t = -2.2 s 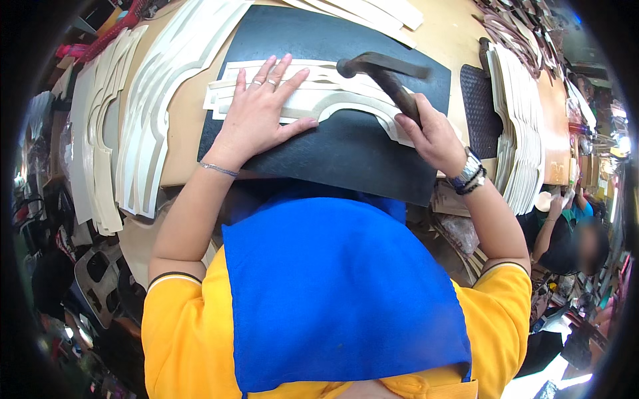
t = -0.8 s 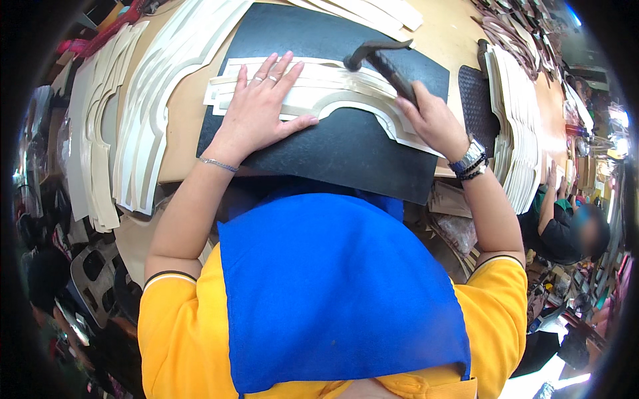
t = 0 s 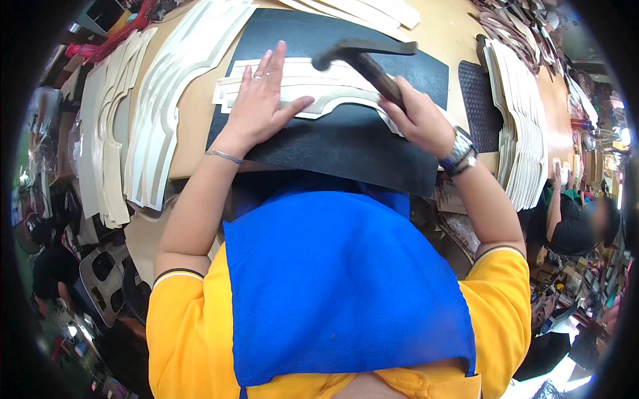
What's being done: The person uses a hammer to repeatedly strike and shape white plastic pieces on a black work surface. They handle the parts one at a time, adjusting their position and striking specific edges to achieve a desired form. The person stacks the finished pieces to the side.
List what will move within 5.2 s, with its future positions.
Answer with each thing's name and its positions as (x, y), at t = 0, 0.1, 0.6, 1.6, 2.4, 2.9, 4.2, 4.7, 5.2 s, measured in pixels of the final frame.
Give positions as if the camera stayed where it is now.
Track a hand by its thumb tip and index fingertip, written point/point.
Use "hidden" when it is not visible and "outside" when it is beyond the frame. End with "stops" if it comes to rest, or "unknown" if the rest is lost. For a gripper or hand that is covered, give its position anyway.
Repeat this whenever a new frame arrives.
metal hammer with dark handle: (369, 68) (394, 84) (424, 81) (478, 107) stops
small bunch of white curved pieces: (327, 84) (327, 84) (324, 95) (169, 93) (183, 80) hidden hidden hidden hidden
stack of white curved pieces: (172, 75) (172, 75) (172, 75) (172, 75) (172, 75) (176, 75) (317, 7) stops
left hand: (313, 110)/(279, 43) (308, 96)/(292, 50) (299, 111)/(279, 77) (166, 109)/(150, 101) (174, 102)/(167, 96) (158, 93)/(162, 86) (379, 107)/(386, 98) (375, 108)/(383, 102) (379, 111)/(386, 104)
right hand: (376, 100)/(389, 93) (407, 117)/(417, 112) (435, 108)/(443, 99) (412, 130)/(419, 121) (408, 132)/(415, 123) (408, 133)/(414, 124) (503, 170)/(517, 167) (508, 170)/(518, 167) (531, 167)/(544, 169)

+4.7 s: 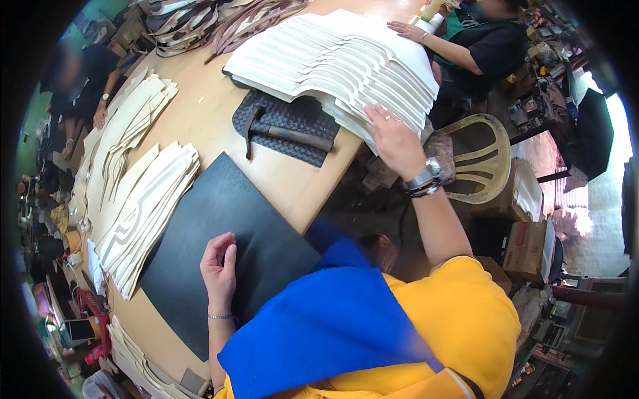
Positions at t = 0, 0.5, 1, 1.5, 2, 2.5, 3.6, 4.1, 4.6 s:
left hand: (232, 246)/(230, 235) (235, 245)/(232, 234) (237, 248)/(234, 238) (239, 247)/(237, 237) (247, 248)/(242, 237) (242, 237)/(242, 224) (248, 233)/(248, 220) (252, 236)/(251, 221) (231, 231)/(229, 218)
right hand: (367, 123)/(373, 103) (396, 68)/(406, 51) (392, 51)/(396, 55) (351, 70)/(372, 54) unknown

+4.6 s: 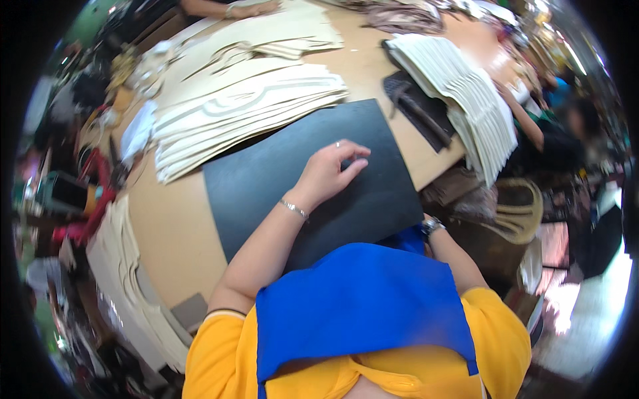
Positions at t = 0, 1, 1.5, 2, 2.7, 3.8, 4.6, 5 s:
metal hammer with dark handle: (416, 111) (404, 103) (397, 147) (395, 140) (381, 136) (364, 153) (371, 162) (355, 158)
white notched strip: hidden (314, 172) (311, 198) (316, 203) (326, 191) (313, 212) (301, 193) (301, 186)
left hand: (355, 161)/(357, 150) (331, 183)/(321, 168) (346, 177)/(324, 152) (350, 143)/(345, 137) (328, 165)/(330, 153) (337, 201)/(334, 181) (323, 177)/(316, 172) (325, 177)/(324, 174)
right hand: (391, 215)/(387, 211) (411, 116)/(419, 106) (406, 167)/(413, 161) (404, 159)/(413, 154) (384, 159)/(391, 152) (376, 173)/(382, 163) (384, 184)/(393, 174) (369, 171)/(376, 157)

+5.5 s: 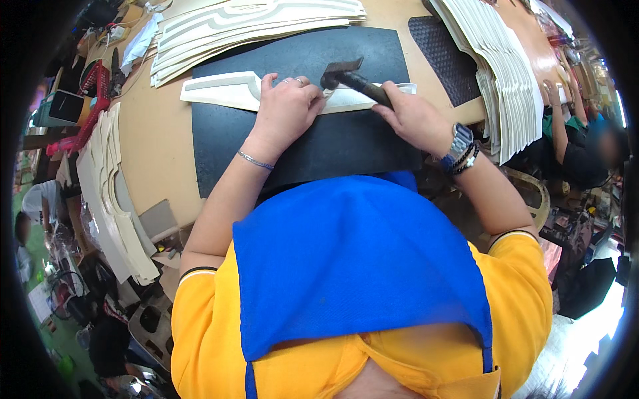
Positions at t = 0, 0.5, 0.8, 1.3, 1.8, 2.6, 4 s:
metal hammer with dark handle: (361, 86) (359, 85) (353, 85) (382, 76) (372, 85) (373, 85) (379, 114)
white notched strip: (298, 106) (294, 108) (292, 109) (316, 108) (314, 109) (319, 120) (346, 122)
left hand: (319, 101)/(316, 94) (313, 104)/(311, 101) (308, 107)/(305, 103) (340, 99)/(329, 98) (327, 106)/(323, 106) (316, 118)/(312, 116) (329, 122)/(327, 119)
right hand: (375, 106)/(388, 95) (374, 105)/(386, 95) (370, 106)/(381, 93) (396, 101)/(406, 99) (390, 107)/(400, 98) (384, 110)/(396, 101) (393, 141)/(405, 134)

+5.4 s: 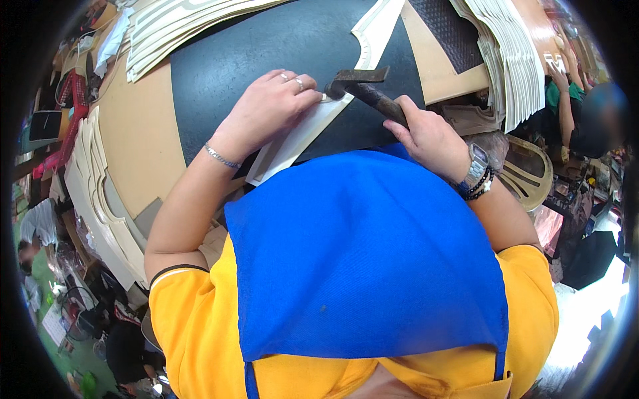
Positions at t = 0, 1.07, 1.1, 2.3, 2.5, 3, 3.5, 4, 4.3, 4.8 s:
metal hammer with dark handle: (369, 96) (357, 79) (356, 78) (318, 87) (307, 90) (376, 47) (399, 38) (397, 36) (397, 32) (420, 41)
white notched strip: (347, 92) (340, 62) (339, 62) (337, 67) (334, 66) (297, 78) (102, 127) (113, 174) stops
white notched strip: hidden hidden hidden hidden hidden hidden hidden hidden outside (293, 90)
left hand: (307, 106)/(313, 98) (299, 87)/(293, 68) (298, 87)/(295, 69) (265, 129)/(265, 119) (265, 132)/(259, 128) (250, 122)/(236, 105) (106, 143)/(103, 130) (207, 20)/(202, 13) outside (331, 79)/(321, 65)
right hand: (387, 124)/(397, 111) (373, 105)/(385, 95) (373, 105)/(385, 95) (338, 109)/(344, 89) (331, 113)/(340, 95) (384, 81)/(381, 77) (403, 66)/(389, 72) (399, 64)/(385, 70) (399, 63)/(383, 69) (417, 70)/(420, 69)

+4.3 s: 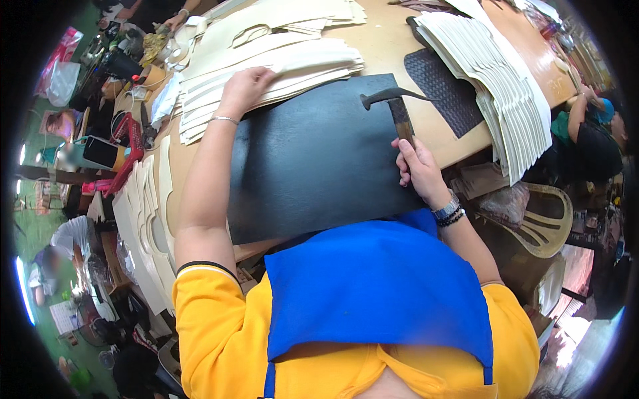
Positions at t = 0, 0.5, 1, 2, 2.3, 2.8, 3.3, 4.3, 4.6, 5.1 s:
metal hammer with dark handle: (399, 112) (419, 116) (409, 128) (390, 117) (388, 115) (361, 131) (375, 134) (364, 132) (363, 136) (360, 138)
white notched strip: (272, 74) (317, 169) (319, 171) (319, 168) (317, 169) (315, 172) (312, 162) stops
left hand: (269, 75)/(266, 71) (347, 159)/(340, 148) (368, 121)/(361, 110) (345, 135)/(348, 129) (342, 139)/(340, 135) (337, 172)/(328, 151) (337, 158)/(321, 148) (330, 156)/(328, 151) (331, 156)/(327, 154) (329, 160)/(325, 158)
right hand: (402, 140)/(392, 146) (418, 145)/(424, 142) (413, 154)/(426, 151) (402, 138)/(411, 130) (395, 143)/(404, 135) (379, 151)/(390, 143) (387, 159)/(400, 153) (381, 152)/(388, 139) (379, 156)/(387, 142) (378, 159)/(387, 144)

